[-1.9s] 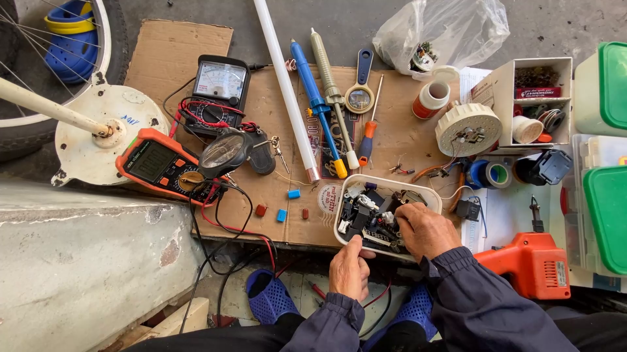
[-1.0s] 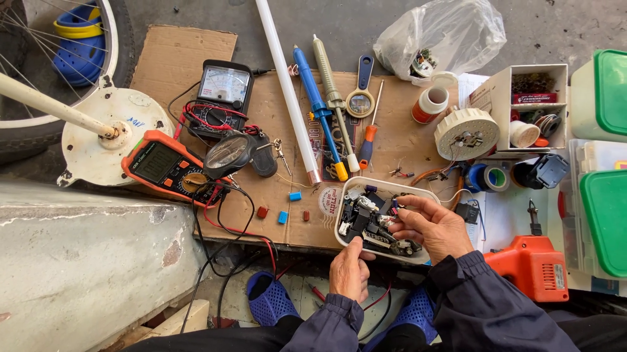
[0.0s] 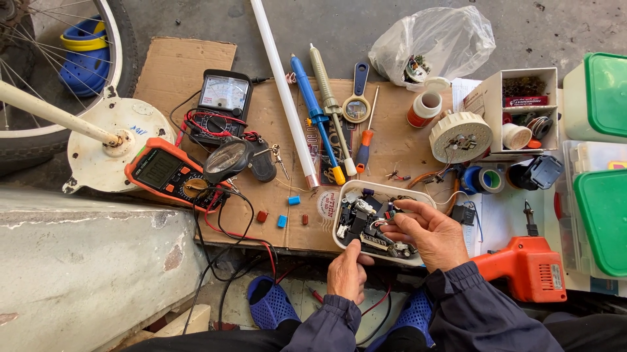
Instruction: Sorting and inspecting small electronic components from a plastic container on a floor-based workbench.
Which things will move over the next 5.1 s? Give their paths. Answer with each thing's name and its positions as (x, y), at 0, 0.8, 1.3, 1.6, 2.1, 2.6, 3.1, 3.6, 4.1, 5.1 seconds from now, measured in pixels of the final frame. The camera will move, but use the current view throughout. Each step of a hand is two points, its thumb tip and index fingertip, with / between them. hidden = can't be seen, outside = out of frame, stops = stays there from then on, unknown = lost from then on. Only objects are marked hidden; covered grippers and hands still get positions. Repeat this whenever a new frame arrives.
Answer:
small green circuit board with wires: (388, 217) (406, 255) (402, 255) (403, 260) (398, 260) hidden hidden hidden hidden hidden
left hand: (349, 241)/(368, 264) (392, 263)/(394, 252) (386, 263)/(386, 253) (402, 276)/(398, 267) (392, 276)/(395, 266) (349, 249)/(355, 244) (337, 238)/(335, 237) stops
right hand: (400, 220)/(398, 203) (410, 278)/(414, 270) (413, 281)/(428, 247) (418, 270)/(419, 242) (405, 269)/(398, 248) (471, 93)/(489, 66) (377, 227)/(376, 214) (390, 231)/(406, 223) (376, 212)/(373, 201) (377, 223)/(380, 217)

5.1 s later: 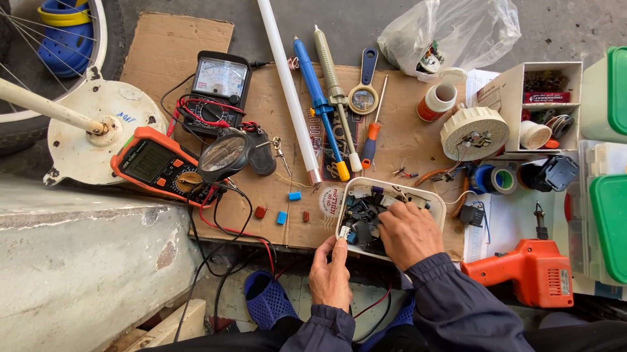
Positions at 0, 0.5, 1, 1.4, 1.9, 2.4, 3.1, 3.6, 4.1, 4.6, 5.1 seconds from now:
right hand: (381, 225)/(384, 219) (381, 224)/(381, 211) (395, 219)/(398, 216) (376, 215)/(367, 194) (358, 208)/(368, 192) (382, 246)/(380, 235) (360, 245)/(353, 214) (365, 223)/(364, 203) (357, 220)/(352, 209) (379, 247)/(393, 230) (407, 225)/(417, 221)

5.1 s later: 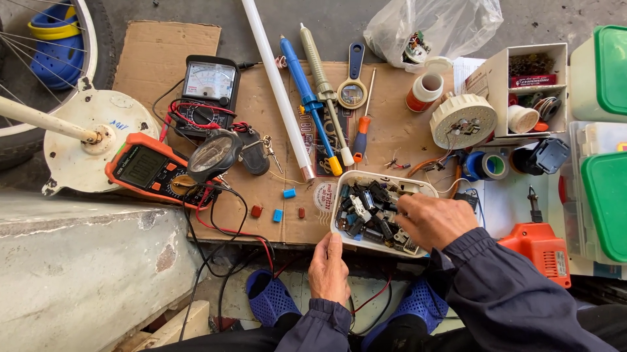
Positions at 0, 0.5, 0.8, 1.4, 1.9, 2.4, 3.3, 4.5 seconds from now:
left hand: (333, 238)/(338, 233) (333, 238)/(337, 234) (335, 238)/(338, 235) (335, 235)/(346, 227) (320, 236)/(330, 233) (328, 237)/(334, 231) stops
right hand: (402, 216)/(412, 211) (378, 227)/(383, 226) (374, 221)/(378, 221) (388, 223)/(386, 224) (394, 226)/(384, 222) (405, 232)/(425, 238) (419, 241)/(416, 244) (395, 234)/(370, 199)

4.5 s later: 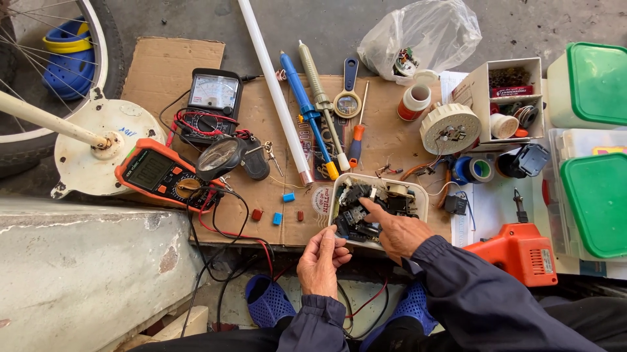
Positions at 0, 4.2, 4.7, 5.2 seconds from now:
white plastic tub of red and black capacitors: (586, 92) (586, 92) (572, 104) outside
green plastic lid: (600, 83) (600, 83) (586, 93) outside
right hand: (392, 234)/(366, 200) (553, 80)/(613, 62) (548, 80)/(613, 46) outside

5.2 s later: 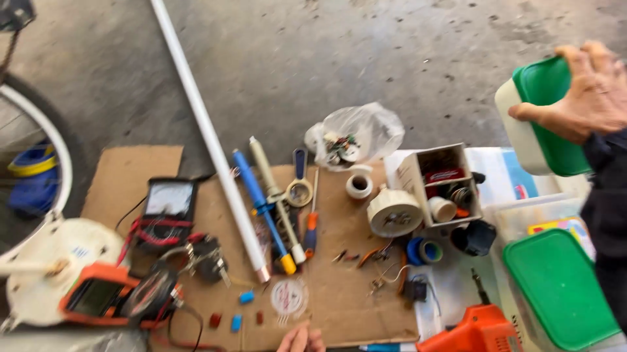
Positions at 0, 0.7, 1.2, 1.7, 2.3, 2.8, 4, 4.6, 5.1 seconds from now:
white plastic tub of red and black capacitors: (544, 125) (347, 298) (339, 294) (339, 294) (339, 294) (339, 294) (339, 294) (332, 291) (335, 288)
green plastic lid: (560, 115) (346, 295) (339, 292) (339, 292) (339, 292) (339, 292) (330, 316) outside (470, 237)
small blue capacitor: hidden hidden (235, 302) (241, 298) (240, 286) (224, 280) stops
left hand: (302, 332)/(305, 323) (233, 286)/(235, 274) (249, 312)/(249, 297) (238, 304)/(238, 294) (245, 306)/(245, 293) (251, 293)/(251, 277) (300, 334)/(301, 303) (301, 316)/(297, 302) (297, 320)/(291, 307)
right hand: (521, 114)/(562, 49) (347, 329)/(294, 301) (325, 343)/(324, 305) (324, 351)/(321, 315) outside/(321, 316) outside/(325, 320) (299, 336)/(310, 299) (317, 314)/(319, 288) (542, 179)/(513, 189)

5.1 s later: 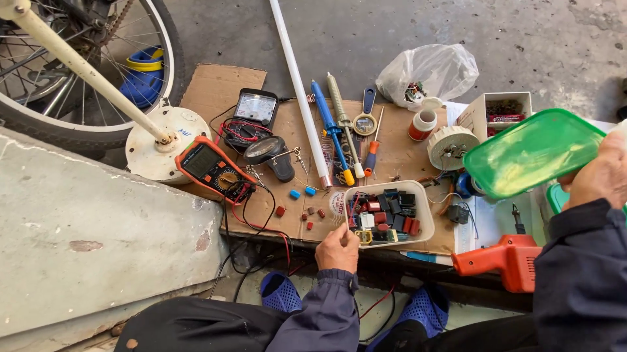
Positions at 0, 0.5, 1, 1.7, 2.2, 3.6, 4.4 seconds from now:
white plastic tub of red and black capacitors: (389, 214) (384, 212) (376, 219) (380, 215) stops
green plastic lid: (537, 153) (495, 183) stops
left hand: (350, 235)/(345, 226) (369, 237)/(374, 222) (372, 239)/(374, 221) (323, 231)/(325, 213) (293, 222)/(292, 200) (293, 228)/(289, 204) (335, 250)/(328, 235)
right hand: (620, 137)/(585, 147) (547, 162)/(550, 156) (499, 189)/(504, 172) (391, 229)/(376, 222) (380, 236)/(373, 237) (351, 228)/(348, 211) (357, 220)/(358, 216)

